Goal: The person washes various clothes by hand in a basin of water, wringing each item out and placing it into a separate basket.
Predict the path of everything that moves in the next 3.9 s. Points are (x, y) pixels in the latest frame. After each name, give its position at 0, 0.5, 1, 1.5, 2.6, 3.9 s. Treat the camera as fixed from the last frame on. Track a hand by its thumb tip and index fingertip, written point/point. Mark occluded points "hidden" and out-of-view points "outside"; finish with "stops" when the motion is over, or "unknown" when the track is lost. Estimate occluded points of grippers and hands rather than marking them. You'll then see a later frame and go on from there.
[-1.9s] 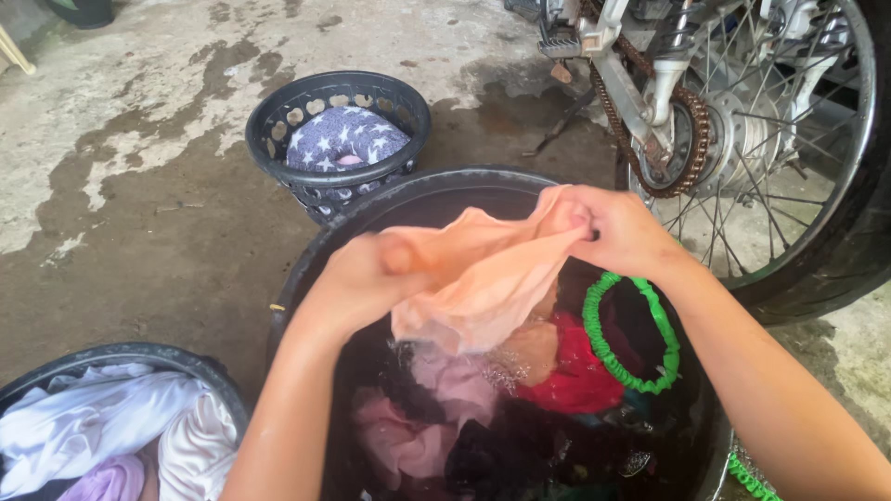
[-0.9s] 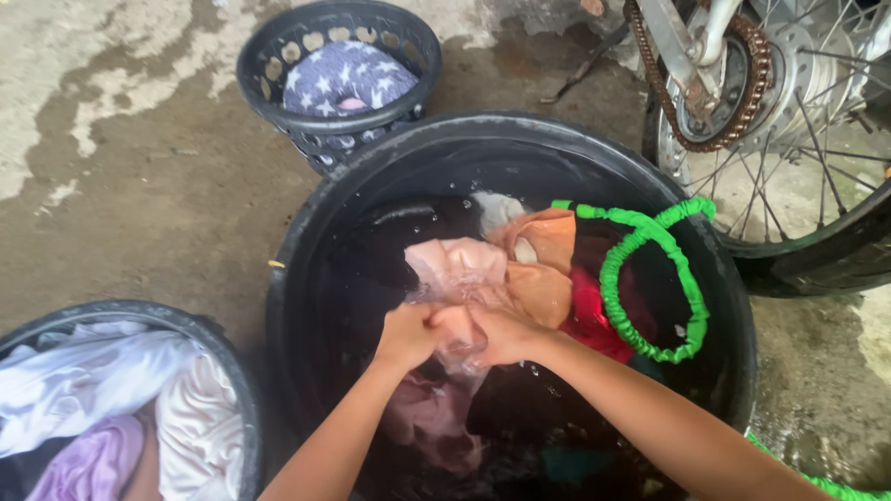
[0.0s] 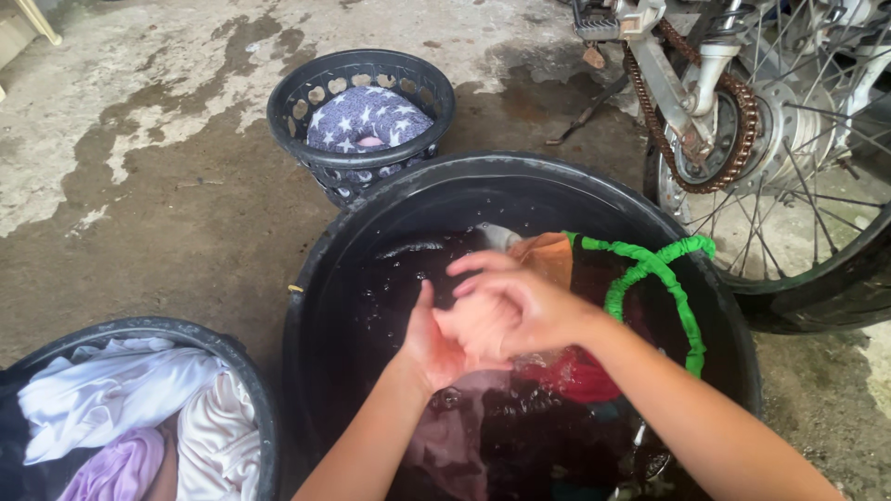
peach garment: (480, 323) (515, 253) (498, 308) (513, 288) (514, 256) (176, 323)
left hand: (428, 283)/(495, 299) (451, 234)/(448, 239) (564, 385)/(559, 378) (523, 290)/(518, 292) (480, 223)/(481, 230) (138, 385)/(34, 341)
right hand: (497, 348)/(462, 298) (572, 219)/(531, 220) (491, 276)/(484, 290) (507, 264)/(482, 272) (545, 234)/(541, 222) (232, 289)/(227, 268)

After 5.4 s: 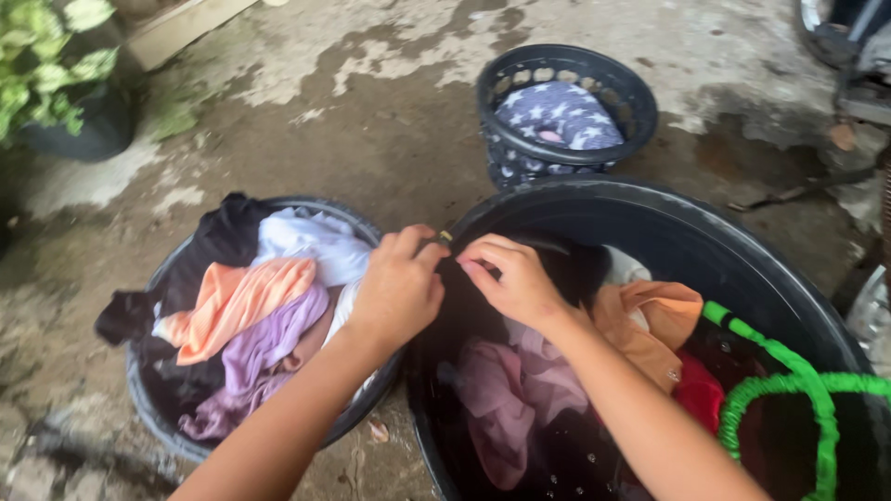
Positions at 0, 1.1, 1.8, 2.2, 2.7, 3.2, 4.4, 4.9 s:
small black garment: (574, 270) (574, 270) (698, 359) (698, 335) (687, 349) (677, 357) (735, 354) (756, 341)
left hand: (432, 280)/(443, 251) (600, 369)/(614, 320) (641, 365)/(633, 357) (655, 281)/(654, 280) (571, 259)/(568, 265) (565, 290)/(565, 269) (632, 352)/(661, 334) (593, 343)/(618, 279)
right hand: (467, 265)/(461, 258) (597, 345)/(608, 310) (682, 342)/(682, 320) (655, 386)/(679, 361) (715, 370)/(721, 366) (738, 355)/(752, 338) (740, 359)/(736, 331) (813, 339)/(785, 331)

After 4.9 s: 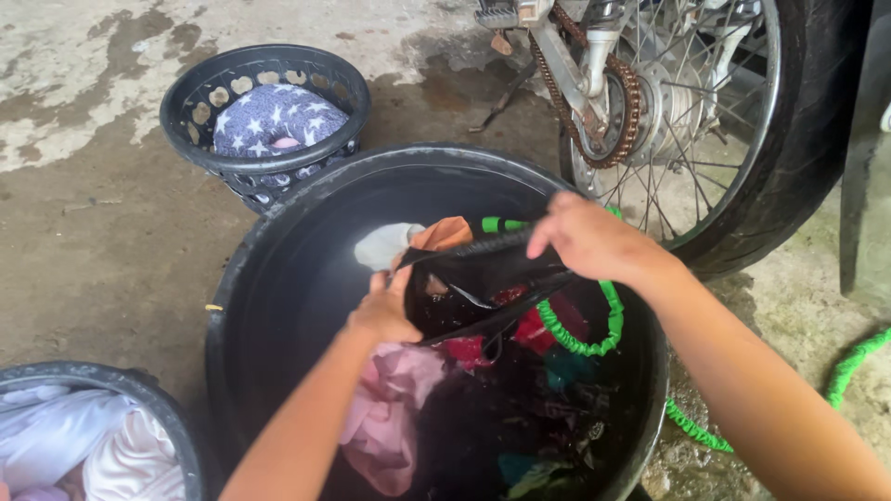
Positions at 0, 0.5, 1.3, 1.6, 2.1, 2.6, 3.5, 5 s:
small black garment: (480, 285) (476, 306) (456, 278) (474, 264) (452, 297) (490, 289) (482, 281) (494, 250)
left hand: (414, 328)/(409, 257) (390, 367)/(398, 270) (341, 301)/(374, 254) (471, 250)/(467, 203) (454, 355)/(434, 321) (503, 252)/(494, 258) (472, 234)/(500, 230) (469, 230)/(467, 226)
right hand: (551, 238)/(532, 241) (575, 318)/(528, 244) (576, 251)/(542, 234) (507, 233)/(492, 195) (472, 360)/(443, 317) (465, 339)/(460, 298) (479, 315)/(477, 277) (509, 259)/(502, 206)

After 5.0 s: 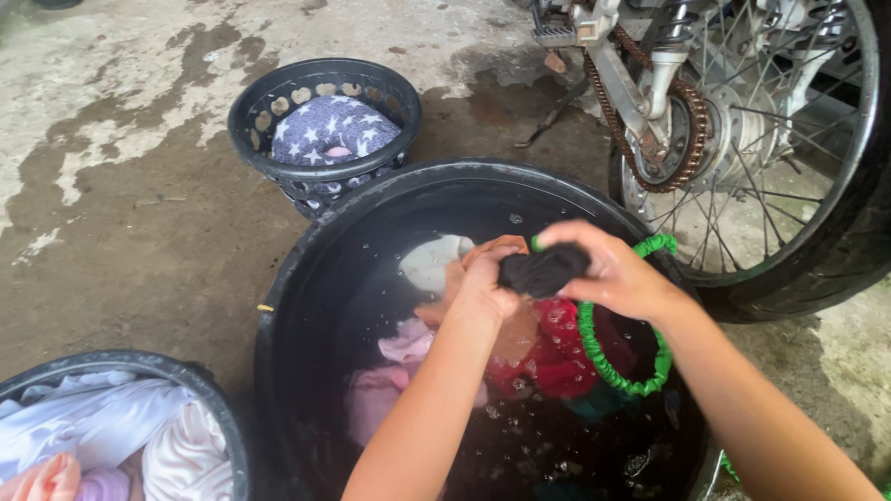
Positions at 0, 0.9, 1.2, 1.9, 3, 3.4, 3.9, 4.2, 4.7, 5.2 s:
small black garment: (540, 270) (513, 283) (514, 317) (367, 310) outside outside stops
light pink garment: (409, 342) (409, 342) (409, 342) (409, 342) (409, 342) (409, 342) (409, 342) (409, 342) (444, 386) (429, 350)
left hand: (511, 247)/(510, 243) (584, 356)/(608, 352) (537, 377)/(551, 374) (350, 354)/(355, 321) outside outside (292, 366)/(300, 339) (384, 344)/(403, 326) (423, 354)/(427, 355) (431, 284)/(438, 292)
right hand: (558, 280)/(553, 227) (544, 270)/(524, 272) (502, 305)/(493, 309) (405, 296)/(390, 279) outside outside (330, 365)/(325, 360) (445, 323)/(440, 312) (466, 365)/(456, 326) (459, 373)/(453, 352)

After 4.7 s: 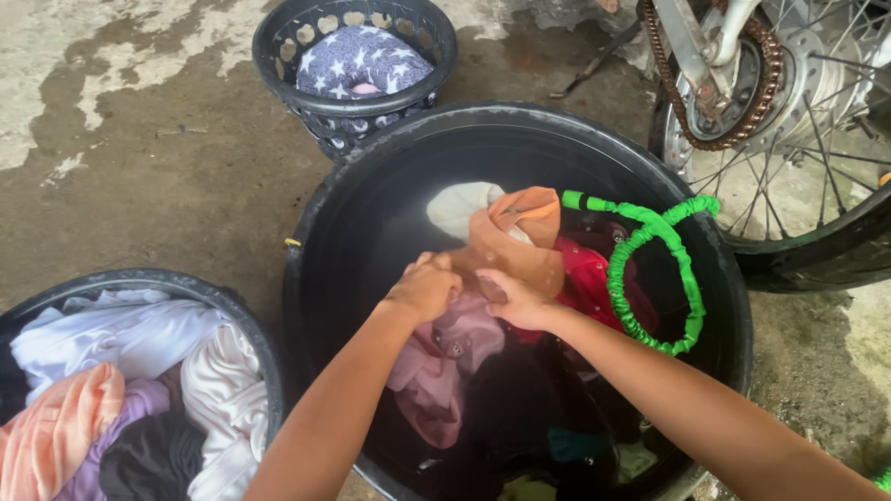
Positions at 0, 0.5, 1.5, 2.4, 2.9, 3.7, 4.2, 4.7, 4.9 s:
light pink garment: (469, 326) (462, 285) (507, 328) (527, 282) (565, 250) (534, 260) (545, 271) (554, 231) (553, 247)
left hand: (450, 294)/(453, 296) (472, 217)/(477, 227) (421, 322)/(419, 307) (465, 303)/(456, 264) (463, 235)/(446, 231) (516, 273)/(521, 253) (552, 263)/(554, 252) (515, 200)/(517, 203) (501, 229)/(499, 225)
right hand: (490, 310)/(481, 272) (486, 314)/(480, 294) (578, 353)/(597, 336) (594, 298)/(582, 256) (690, 212)/(683, 202) (541, 284)/(539, 223) (526, 317)/(528, 258) (581, 250)/(584, 235) (582, 254)/(587, 234)

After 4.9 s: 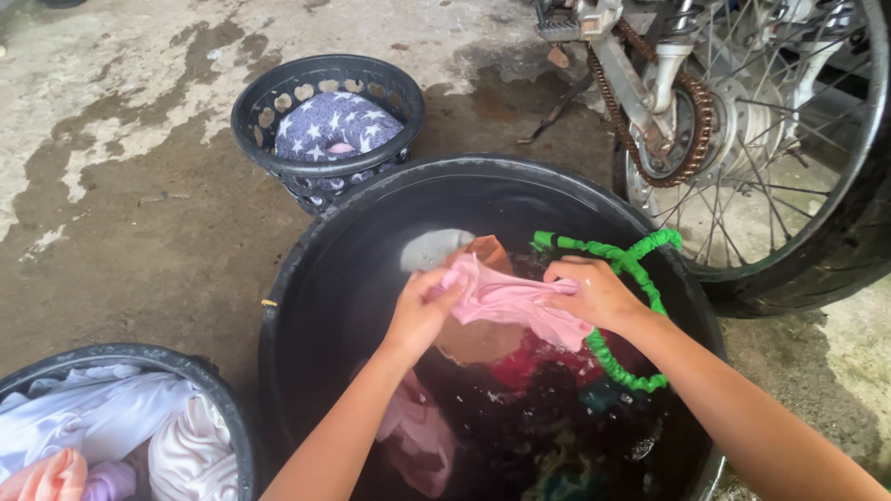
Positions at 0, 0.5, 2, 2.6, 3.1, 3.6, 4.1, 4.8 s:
light pink garment: (512, 299) (477, 326) (509, 323) (489, 352) (473, 323) (439, 357) (469, 309) (461, 315)
left hand: (461, 284)/(461, 279) (449, 359)/(452, 343) (463, 309)/(466, 293) (467, 339)/(461, 329) (420, 290)/(430, 282) (440, 310)/(463, 311) (418, 278)/(445, 269) (408, 296)/(451, 291)
right hand: (544, 303)/(547, 283) (503, 365)/(479, 318) (556, 328)/(560, 302) (492, 383)/(505, 323) (501, 333)/(504, 310) (428, 381)/(443, 354) (524, 286)/(512, 290) (479, 337)/(478, 303)

